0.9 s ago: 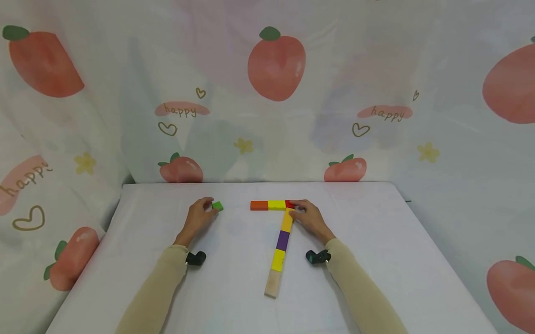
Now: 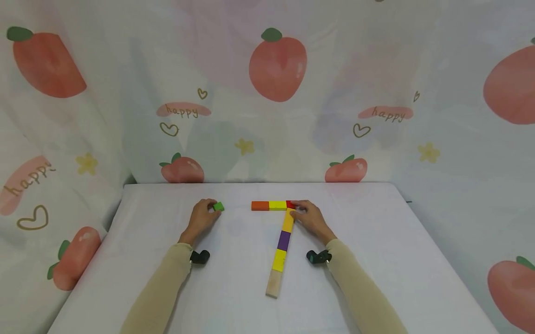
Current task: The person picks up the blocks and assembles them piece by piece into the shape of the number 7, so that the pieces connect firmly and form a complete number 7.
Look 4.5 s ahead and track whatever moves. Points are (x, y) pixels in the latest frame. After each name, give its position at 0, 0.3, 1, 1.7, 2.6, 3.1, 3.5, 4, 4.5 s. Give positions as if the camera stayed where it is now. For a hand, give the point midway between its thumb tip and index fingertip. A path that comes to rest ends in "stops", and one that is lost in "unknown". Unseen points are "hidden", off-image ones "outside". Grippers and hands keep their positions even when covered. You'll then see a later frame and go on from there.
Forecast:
small green cube block: (218, 207) (219, 207) (222, 206) (225, 207) (239, 208) (242, 205) (245, 206) stops
left hand: (228, 207) (228, 207) (232, 207) (236, 207) (249, 207) (252, 206) (254, 205) stops

